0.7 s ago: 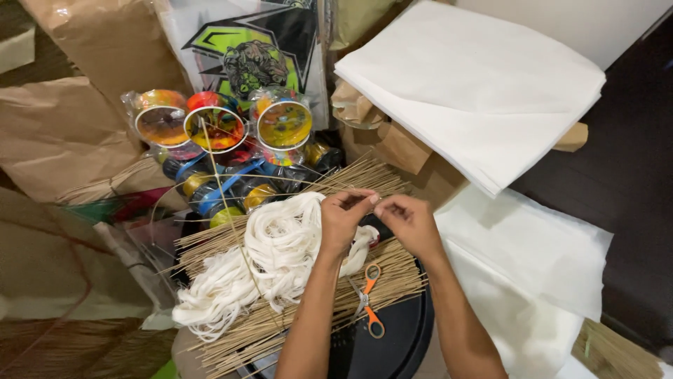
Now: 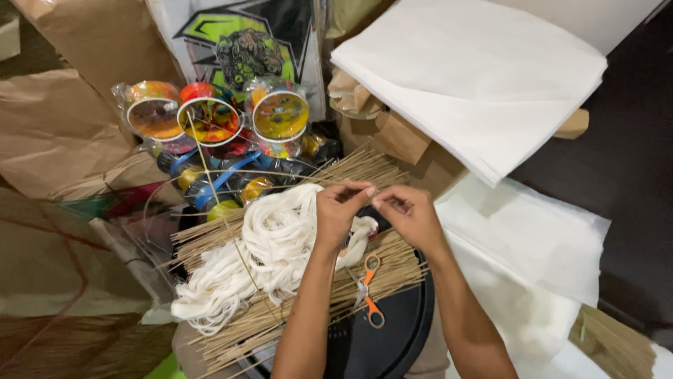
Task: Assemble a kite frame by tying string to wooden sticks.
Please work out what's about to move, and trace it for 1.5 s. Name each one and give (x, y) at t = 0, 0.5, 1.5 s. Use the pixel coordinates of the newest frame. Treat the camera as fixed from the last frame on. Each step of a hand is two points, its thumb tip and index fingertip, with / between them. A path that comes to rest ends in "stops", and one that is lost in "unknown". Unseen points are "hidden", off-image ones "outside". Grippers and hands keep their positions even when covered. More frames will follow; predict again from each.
right hand: (375, 206)/(373, 201) (381, 186)/(379, 181) (380, 191)/(378, 187)

